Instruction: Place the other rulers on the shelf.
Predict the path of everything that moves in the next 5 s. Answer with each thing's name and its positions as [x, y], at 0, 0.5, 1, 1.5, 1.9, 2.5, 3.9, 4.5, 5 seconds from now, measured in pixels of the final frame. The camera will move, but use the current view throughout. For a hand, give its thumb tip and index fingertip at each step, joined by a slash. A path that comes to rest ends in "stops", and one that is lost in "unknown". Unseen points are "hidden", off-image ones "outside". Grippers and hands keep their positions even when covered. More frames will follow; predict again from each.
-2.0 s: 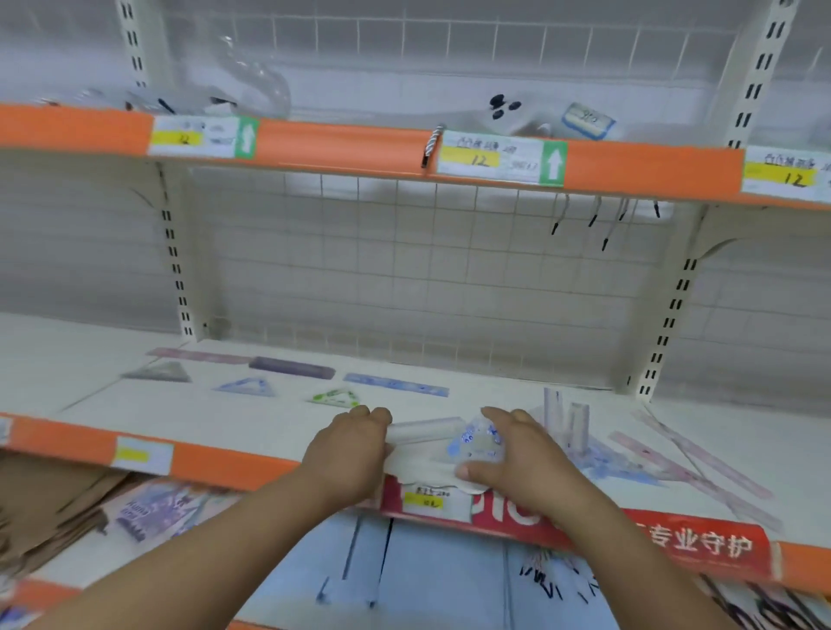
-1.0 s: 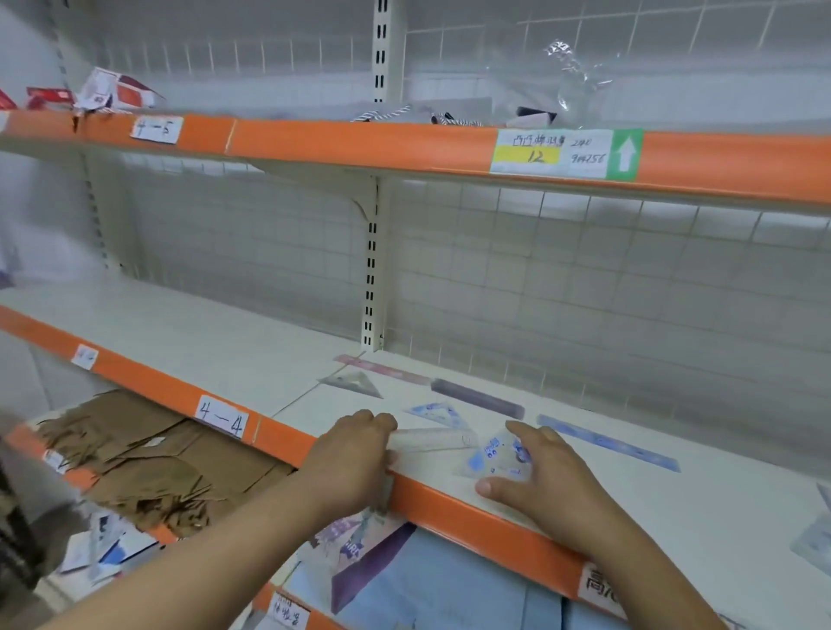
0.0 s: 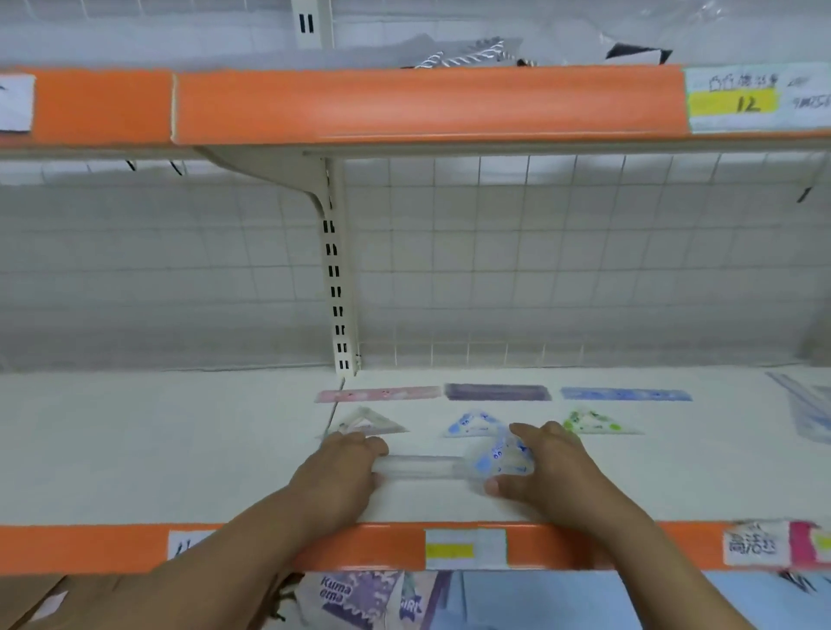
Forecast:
clear straight ruler: [419, 466] [421, 477] [419, 483] stops
blue patterned set square: [504, 459] [510, 475] [515, 479] [513, 481] [503, 486] [501, 486] [469, 421] [463, 423] [457, 429]
left hand: [377, 469]/[391, 448] [388, 484]/[397, 458] [384, 494]/[377, 452] [366, 496]/[349, 476] [367, 496]/[349, 477] [366, 496]/[347, 475] [364, 495]/[347, 471] stops
right hand: [481, 482]/[503, 429] [490, 497]/[515, 455] [494, 497]/[519, 440] [505, 498]/[525, 459] [506, 498]/[516, 477] [504, 498]/[515, 489] [476, 427]/[484, 423] [469, 425]/[480, 427] [444, 434]/[447, 414]

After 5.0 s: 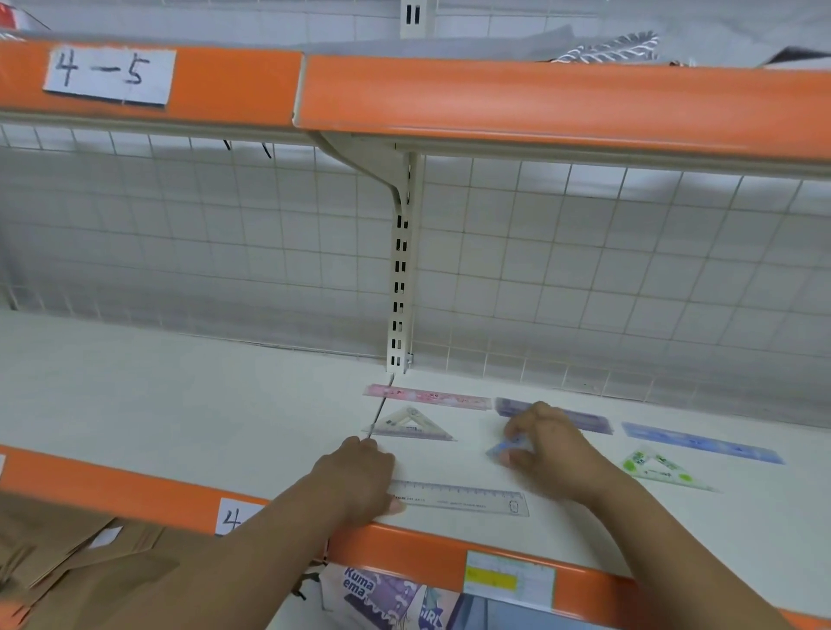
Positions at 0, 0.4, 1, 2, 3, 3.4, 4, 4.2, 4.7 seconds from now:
clear straight ruler: [457, 498] [431, 497] [445, 484] [537, 421] [527, 410] [525, 411] [536, 411] [544, 412] [544, 412]
blue patterned set square: [508, 448] [532, 446] stops
left hand: [403, 498]/[389, 466] [404, 498]/[386, 469] [404, 497]/[387, 471] [514, 515]/[479, 465] [506, 507]/[469, 459] [505, 507]/[468, 459] [506, 504]/[475, 460] [507, 501]/[478, 461] [507, 457]/[494, 459]
right hand: [494, 452]/[497, 430] [463, 500]/[465, 483] [473, 499]/[474, 469] [572, 432]/[560, 417] [560, 413]/[561, 417] [563, 414]/[551, 405] [558, 419]/[557, 399] [556, 432]/[557, 420] [552, 460]/[584, 490]

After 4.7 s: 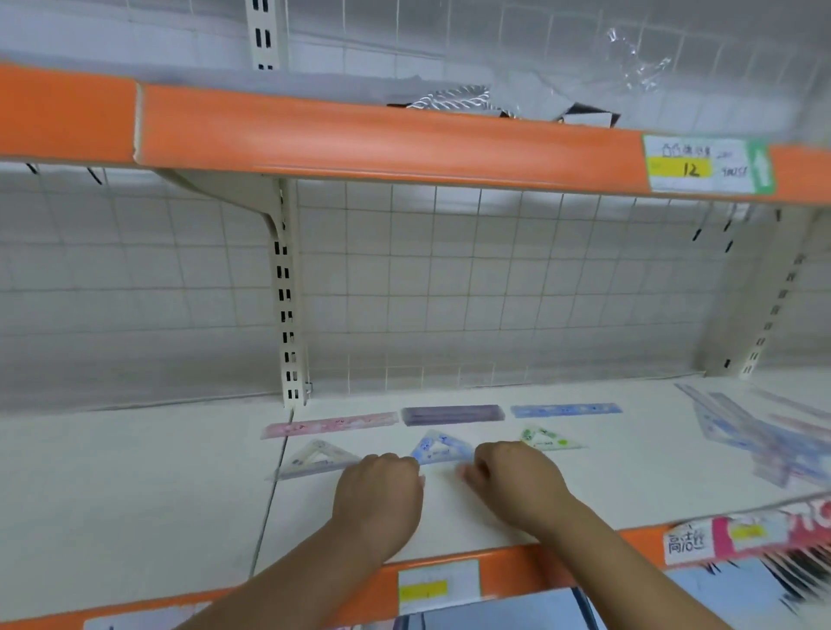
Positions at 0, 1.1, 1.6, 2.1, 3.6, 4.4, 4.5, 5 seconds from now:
clear ruler with purple markings: hidden [740, 415] [740, 415] [740, 415] [750, 419] [756, 424] [754, 423] [753, 430]
left hand: [421, 467]/[409, 472] [797, 544]/[773, 541] outside [808, 444]/[800, 449] [778, 435]/[750, 433] [766, 437]/[754, 434] [773, 436]/[751, 430] [764, 436]/[739, 421]
right hand: [460, 458]/[491, 479] outside outside outside [822, 450]/[802, 429] [807, 433]/[783, 412] [810, 447]/[781, 418] [823, 448]/[795, 417]

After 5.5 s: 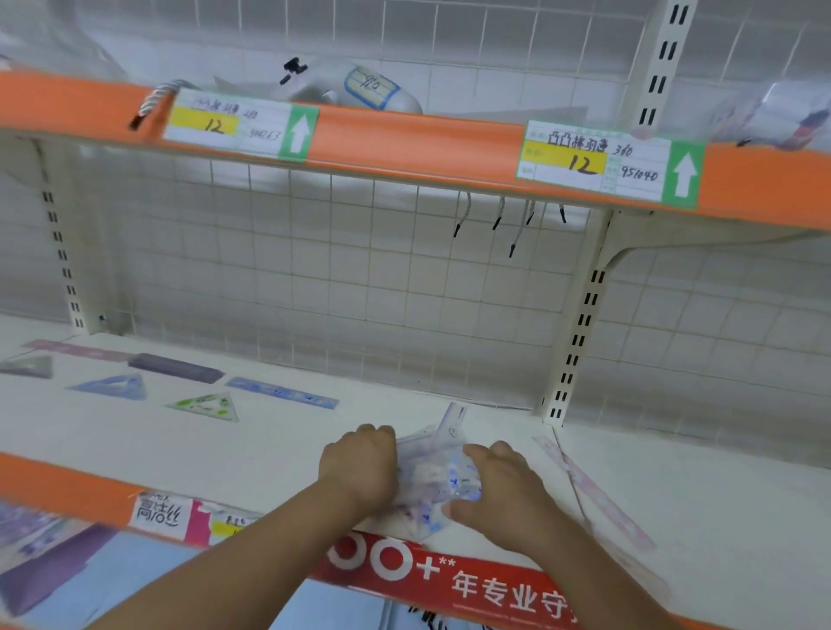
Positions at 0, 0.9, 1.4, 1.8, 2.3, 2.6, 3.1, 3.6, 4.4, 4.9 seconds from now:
clear ruler with purple markings: [426, 465] [75, 446] [16, 409] [14, 395] [30, 414] [37, 422] stops
blue patterned set square: [461, 478] [86, 471] [24, 411] [28, 378] [33, 408] [27, 409] [55, 418] [46, 394] [75, 384] [115, 377]
left hand: [383, 461]/[384, 442] outside outside outside outside outside/[5, 394] outside/[1, 399] outside outside outside
right hand: [437, 495]/[458, 440] [22, 499]/[112, 436] outside/[50, 395] outside/[33, 380] outside/[41, 419] outside/[32, 431] [40, 415]/[83, 409] [75, 380]/[44, 380] [91, 367]/[108, 338] [132, 385]/[129, 378]

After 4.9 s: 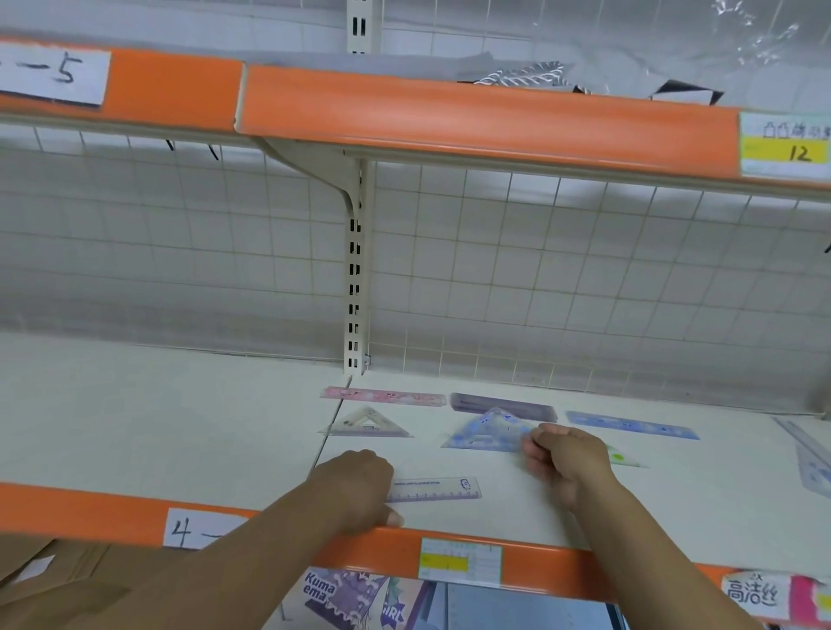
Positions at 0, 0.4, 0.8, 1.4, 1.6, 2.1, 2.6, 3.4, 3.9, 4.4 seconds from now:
clear ruler with purple markings: [432, 490] [431, 490] [431, 490] [433, 490] [433, 490] [413, 491] [416, 486] [492, 390] [478, 405] [477, 403]
blue patterned set square: [504, 431] [484, 434] [484, 435] [475, 436] [473, 436] [487, 435] stops
left hand: [402, 517]/[385, 482] [401, 516]/[387, 473] [402, 516]/[387, 477] [402, 517]/[385, 480] [402, 515]/[387, 476] [399, 517]/[384, 477] [403, 519]/[394, 422] [401, 518]/[388, 463] stops
right hand: [533, 439]/[533, 432] [516, 442]/[520, 438] [521, 437]/[517, 433] [488, 437]/[488, 420] [486, 435]/[484, 421] [419, 495]/[412, 465] [446, 481]/[430, 466] [513, 395]/[505, 376] [504, 404]/[496, 386] [497, 399]/[494, 379]

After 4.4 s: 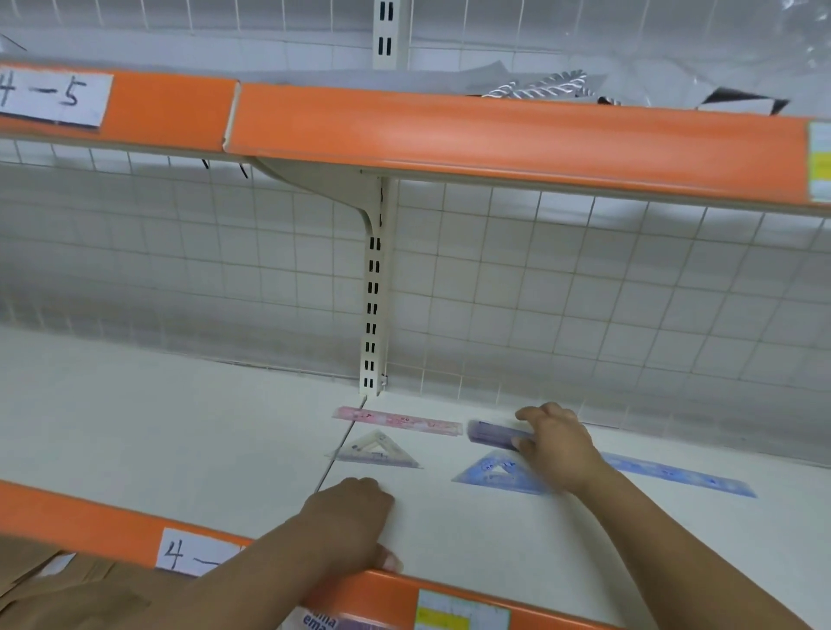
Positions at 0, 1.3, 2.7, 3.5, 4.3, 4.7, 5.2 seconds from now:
clear ruler with purple markings: [497, 434] [539, 443] stops
left hand: [401, 559]/[392, 494] [599, 597]/[570, 583] outside outside outside outside outside
right hand: [517, 432]/[515, 410] [651, 615]/[658, 622] outside outside outside outside outside

